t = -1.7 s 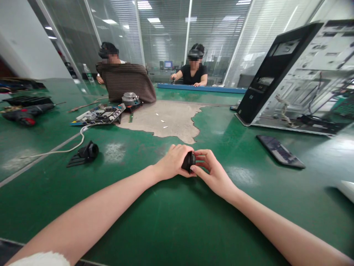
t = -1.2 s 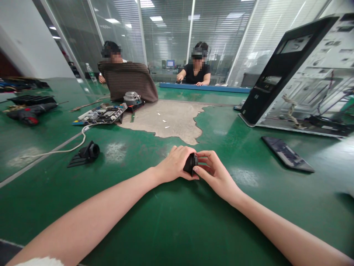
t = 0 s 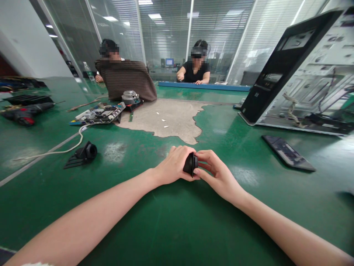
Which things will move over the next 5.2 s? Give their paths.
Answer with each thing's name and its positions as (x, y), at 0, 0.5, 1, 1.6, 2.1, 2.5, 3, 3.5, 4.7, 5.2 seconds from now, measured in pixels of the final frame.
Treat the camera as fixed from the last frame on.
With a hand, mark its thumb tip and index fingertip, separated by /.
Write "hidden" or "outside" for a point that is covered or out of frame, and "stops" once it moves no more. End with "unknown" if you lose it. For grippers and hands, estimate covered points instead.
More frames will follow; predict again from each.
left hand: (197, 177)/(196, 155) (199, 177)/(197, 155) (198, 176)/(196, 155) (198, 176)/(196, 155) (199, 178)/(196, 156) (198, 179)/(196, 156) (197, 176)/(196, 155) (202, 183)/(197, 155) stops

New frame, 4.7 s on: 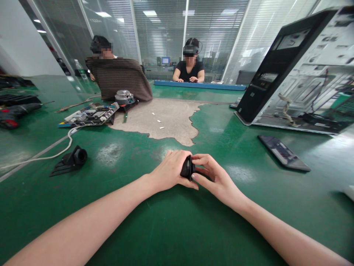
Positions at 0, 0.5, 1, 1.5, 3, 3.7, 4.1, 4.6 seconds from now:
black plastic ring nut: (193, 168) (194, 168) (199, 168) (205, 170) (195, 166) (197, 164) (196, 167) (197, 169)
left hand: (199, 190)/(194, 159) (200, 190)/(195, 158) (200, 186)/(192, 158) (196, 180)/(189, 155) (197, 189)/(194, 151) (195, 179)/(197, 151) (192, 180)/(197, 153) (192, 182)/(197, 154)
right hand: (195, 175)/(193, 166) (195, 177)/(193, 166) (198, 175)/(196, 164) (196, 178)/(194, 159) (197, 168)/(194, 160) (199, 170)/(197, 161) stops

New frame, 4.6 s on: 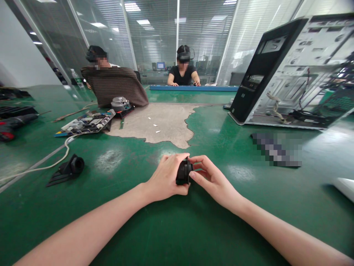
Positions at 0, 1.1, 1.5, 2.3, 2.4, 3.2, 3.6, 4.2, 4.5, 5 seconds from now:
left hand: (187, 183)/(190, 156) (186, 182)/(188, 154) (187, 180)/(185, 151) (188, 185)/(193, 158) (188, 185)/(193, 159) (186, 183)/(190, 155) (187, 184)/(192, 157) (187, 182)/(190, 155) (187, 183)/(191, 156) (187, 178)/(188, 152)
right hand: (192, 173)/(190, 163) (191, 177)/(188, 162) (190, 180)/(194, 184) (193, 168)/(191, 168) (194, 166)/(192, 167) (193, 173)/(190, 164) (193, 171)/(189, 165) (192, 173)/(187, 163) (193, 166)/(190, 163) (193, 167)/(189, 166)

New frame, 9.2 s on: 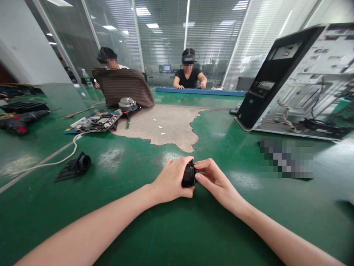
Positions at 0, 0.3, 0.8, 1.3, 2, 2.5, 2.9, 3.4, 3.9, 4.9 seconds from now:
right hand: (197, 174)/(196, 170) (196, 180)/(193, 167) (196, 179)/(193, 165) (197, 177)/(192, 166) (197, 176)/(194, 169) (196, 179)/(193, 168) (196, 177)/(192, 166) stops

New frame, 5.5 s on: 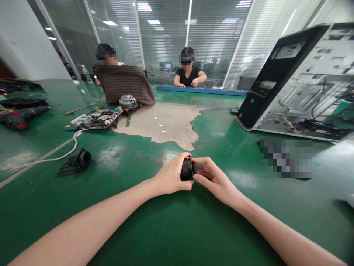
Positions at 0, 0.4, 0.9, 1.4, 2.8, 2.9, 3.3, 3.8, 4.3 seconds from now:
black plastic housing: (186, 170) (187, 170) (187, 170) (186, 170) (187, 169) (186, 169) (185, 168) (191, 177) (187, 168)
black plastic ring nut: (194, 168) (195, 169) (194, 168) (193, 168) (195, 169) (194, 168) (195, 168) (198, 176) (193, 166)
left hand: (192, 182)/(193, 156) (192, 182)/(193, 157) (192, 182)/(193, 157) (192, 182)/(193, 157) (192, 182)/(193, 157) (192, 182)/(193, 157) (192, 180)/(191, 155) (189, 187)/(198, 163) (193, 181)/(195, 155)
right hand: (195, 175)/(192, 163) (197, 171)/(192, 160) (196, 168)/(193, 158) (196, 169)/(193, 159) (196, 177)/(196, 167) (197, 178)/(197, 169) (199, 169)/(202, 163) (198, 175)/(196, 168) (194, 172)/(194, 164)

